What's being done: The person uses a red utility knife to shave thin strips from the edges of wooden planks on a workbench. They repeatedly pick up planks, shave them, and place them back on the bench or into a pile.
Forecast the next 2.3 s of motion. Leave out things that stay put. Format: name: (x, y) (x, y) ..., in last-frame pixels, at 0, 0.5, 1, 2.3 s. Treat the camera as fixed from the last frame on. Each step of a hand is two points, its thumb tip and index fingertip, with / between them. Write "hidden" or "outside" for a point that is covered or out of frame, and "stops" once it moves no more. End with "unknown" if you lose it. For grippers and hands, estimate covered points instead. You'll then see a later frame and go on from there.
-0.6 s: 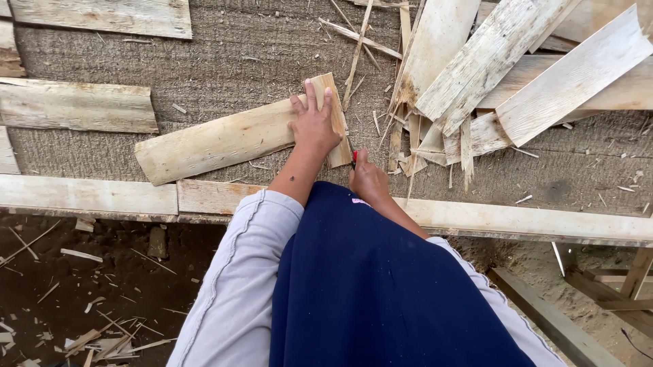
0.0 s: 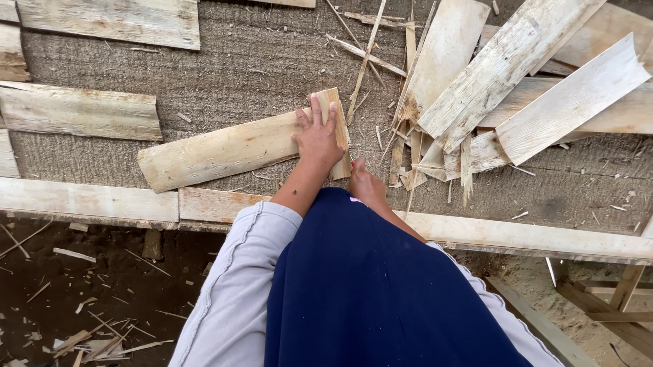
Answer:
red utility knife: (352, 163) (357, 163) (353, 137) (346, 114)
right hand: (351, 178)/(357, 172) (352, 181)/(360, 170) (349, 152)/(357, 142) (343, 133)/(353, 120)

